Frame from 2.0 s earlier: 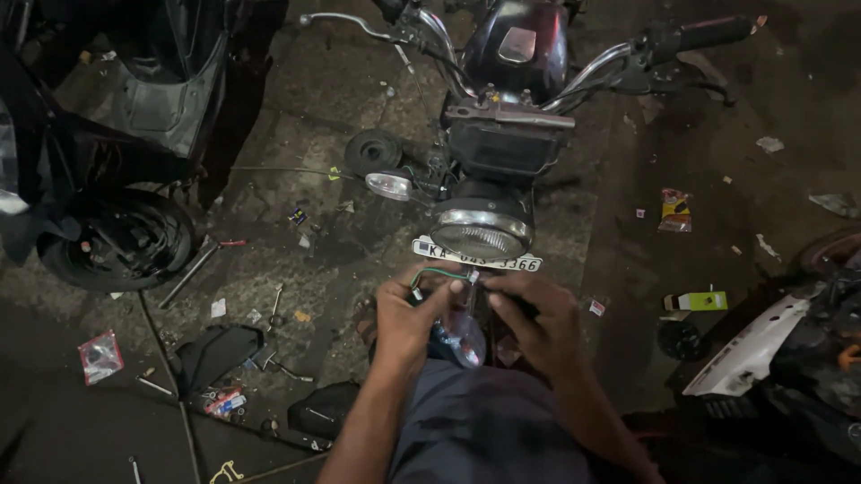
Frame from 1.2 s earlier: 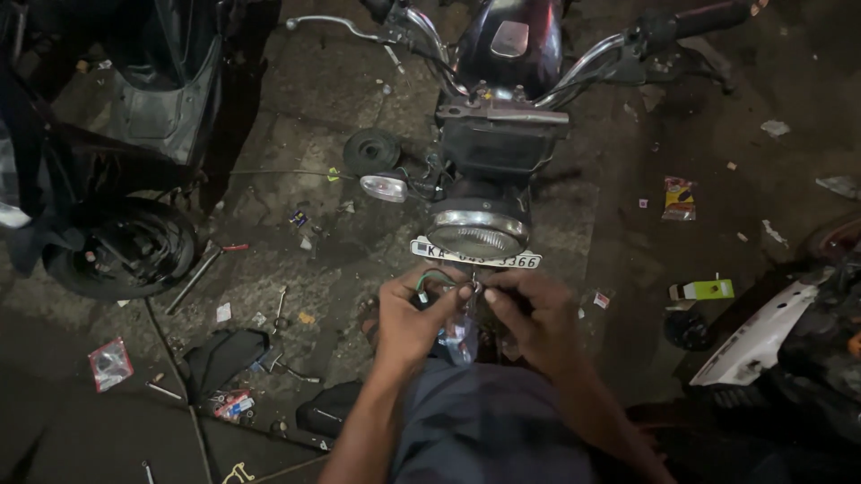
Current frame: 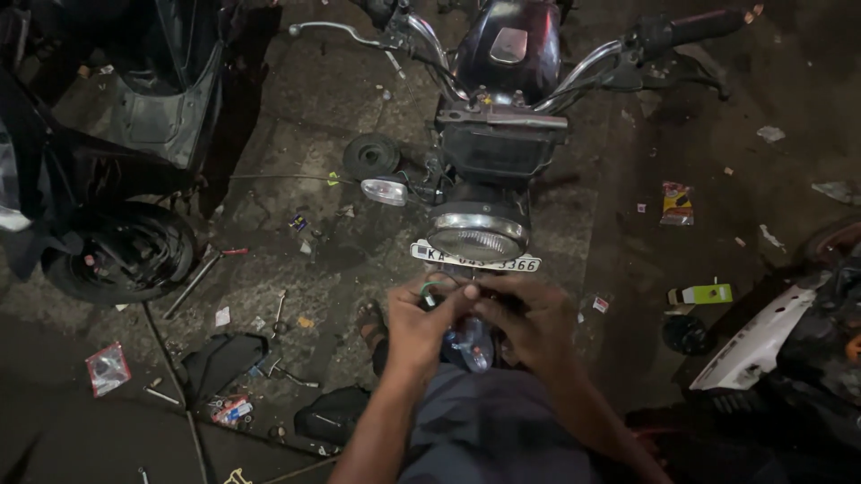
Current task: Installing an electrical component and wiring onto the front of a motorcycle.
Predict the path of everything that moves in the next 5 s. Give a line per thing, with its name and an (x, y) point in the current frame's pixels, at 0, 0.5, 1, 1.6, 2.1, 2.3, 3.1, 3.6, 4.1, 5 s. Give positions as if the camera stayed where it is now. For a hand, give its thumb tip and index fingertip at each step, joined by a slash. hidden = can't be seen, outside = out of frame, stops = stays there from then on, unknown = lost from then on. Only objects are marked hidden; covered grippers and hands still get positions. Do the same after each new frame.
turn signal lamp in blue plastic wrap with wire: (471, 344) (422, 319) (486, 350) (529, 340) (523, 345) (559, 346) (557, 339) (554, 341) (545, 342) (514, 360)
small metal nut: hidden hidden hidden hidden hidden hidden (558, 302) (561, 302) (552, 304) (530, 285)
left hand: (471, 289)/(469, 286) (393, 264)/(390, 264) (489, 332)/(483, 307) (534, 327)/(539, 306) (537, 325)/(544, 309) (558, 315)/(577, 298) (542, 305)/(542, 313) (548, 307)/(552, 307) (536, 310)/(541, 311) (518, 296)/(526, 289)
right hand: (479, 302)/(484, 277) (521, 283)/(522, 269) (594, 316)/(566, 264) (640, 324)/(596, 264) (666, 328)/(633, 262) (612, 318)/(581, 278) (567, 315)/(560, 292) (586, 307)/(586, 293) (611, 289)/(608, 285) (552, 287)/(550, 267)

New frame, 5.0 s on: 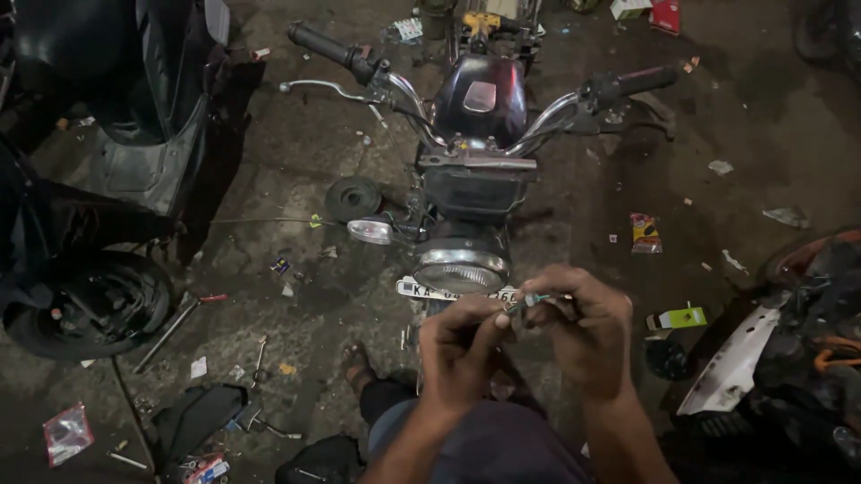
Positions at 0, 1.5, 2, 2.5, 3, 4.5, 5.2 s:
turn signal lamp in blue plastic wrap with wire: (500, 382) (500, 381) hidden hidden hidden (363, 323) (548, 377)
left hand: (501, 319)/(508, 312) (512, 346)/(513, 348) (497, 332)/(501, 334) (490, 330)/(491, 332) (454, 328)/(453, 326) (305, 238)/(314, 249) (450, 281)/(454, 284)
right hand: (531, 309)/(528, 289) (523, 348)/(530, 332) (514, 332)/(514, 319) (512, 337)/(505, 323) (497, 358)/(487, 335) (393, 328)/(393, 321) (536, 400)/(546, 377)

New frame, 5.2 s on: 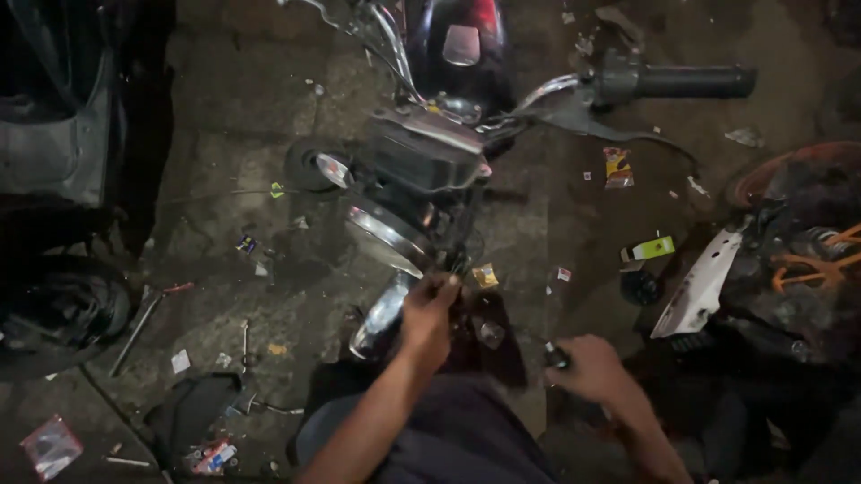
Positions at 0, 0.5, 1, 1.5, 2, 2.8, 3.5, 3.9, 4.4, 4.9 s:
turn signal lamp in blue plastic wrap with wire: (560, 360) (596, 372) (603, 351) (602, 357) (595, 353) (574, 346) (542, 310) (547, 294) (507, 259) (546, 262)
motorcycle handlebar and headlight assembly: (424, 155) (424, 155) (424, 155) (424, 155) (424, 155) (434, 162) (436, 167) (440, 164) stops
left hand: (452, 278)/(456, 281) (470, 244)/(474, 245) (471, 244)/(483, 239) (466, 243)/(473, 240) (463, 244)/(463, 236) (502, 226)/(474, 221) (458, 234)/(456, 218) (441, 228)/(444, 210) (399, 217)/(405, 201) (376, 192)/(381, 181)
right hand: (545, 377)/(552, 352) (571, 358)/(577, 338) (583, 349)/(593, 334) (579, 346)/(592, 331) (571, 342)/(583, 318) (548, 333)/(553, 319) (529, 293)/(531, 282) (524, 269)/(528, 252) (491, 243)/(491, 241) (497, 249)/(497, 249)

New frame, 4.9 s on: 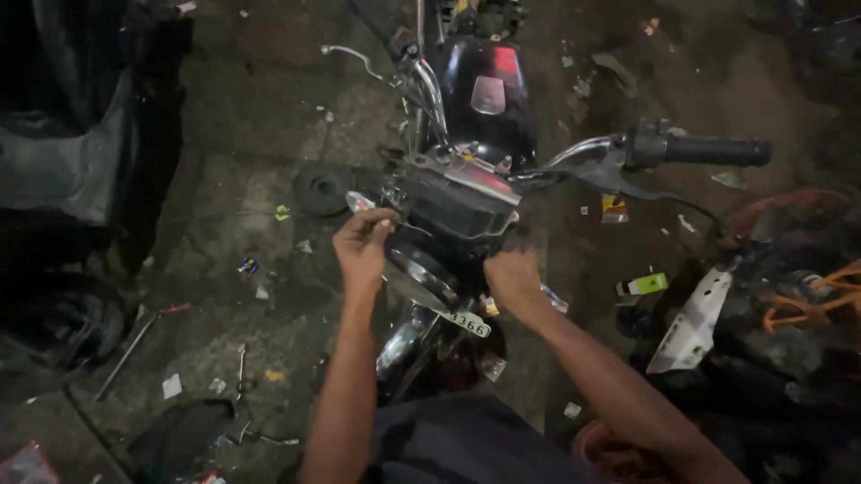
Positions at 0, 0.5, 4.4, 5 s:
turn signal lamp in blue plastic wrap with wire: (550, 296) (546, 258) (502, 291) (502, 291)
motorcycle handlebar and headlight assembly: (457, 204) (451, 204) (439, 235) (439, 235)
left hand: (386, 222)/(391, 213) (378, 231)/(378, 223) (456, 296)/(465, 292) (457, 315)/(464, 308)
right hand: (499, 279)/(498, 279) (504, 265)/(498, 259) unknown

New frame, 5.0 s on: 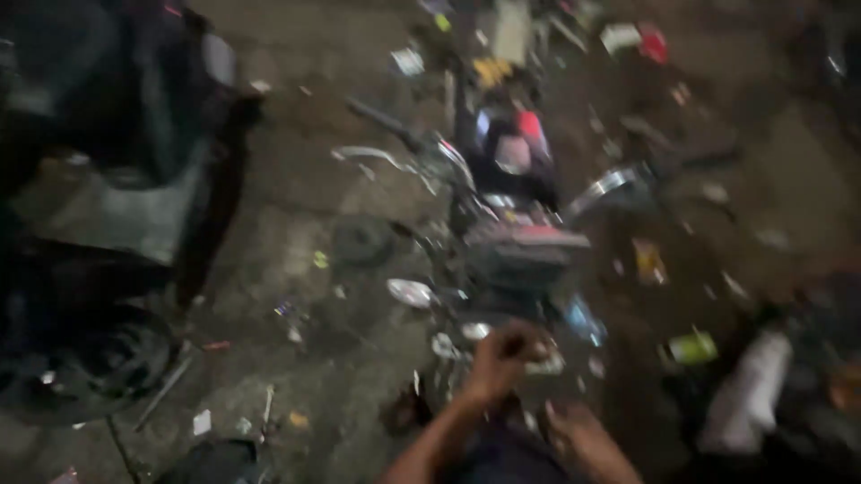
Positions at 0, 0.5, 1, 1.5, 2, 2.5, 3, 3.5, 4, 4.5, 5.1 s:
left hand: (534, 352)/(541, 345) (544, 359)/(549, 351) (551, 358)/(548, 352) (545, 357)/(539, 356) (542, 372)/(541, 363) (537, 363)/(535, 357) (534, 359)/(531, 352) (532, 357)/(529, 351) (537, 365)/(539, 352) (544, 372)/(533, 357) (540, 374)/(537, 366)
right hand: (549, 408)/(556, 429) (579, 367)/(576, 354) (563, 358)/(560, 354) (567, 357)/(566, 347) (568, 363)/(558, 362) (551, 363)/(547, 355) (549, 354)/(552, 348) (541, 354)/(546, 348) (556, 361)/(554, 354) (565, 370)/(564, 360) (593, 387)/(577, 389)

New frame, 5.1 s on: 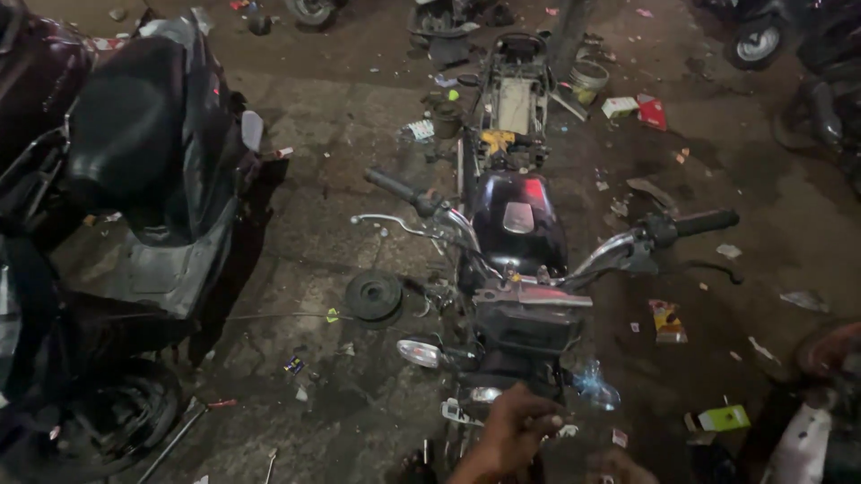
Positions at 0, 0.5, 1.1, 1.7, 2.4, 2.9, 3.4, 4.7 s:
left hand: (556, 424)/(553, 416) (560, 424)/(568, 414) (558, 423)/(570, 409) (563, 421)/(572, 409) (558, 425)/(568, 416) (591, 451)/(593, 422) (559, 398)/(563, 366) (559, 357)/(560, 354)
right hand: (613, 446)/(596, 447) (602, 422)/(596, 401) (576, 420)/(577, 395) (589, 419)/(584, 397) (589, 429)/(580, 410) (607, 439)/(601, 426) (606, 435)/(606, 429) (567, 367)/(559, 351)

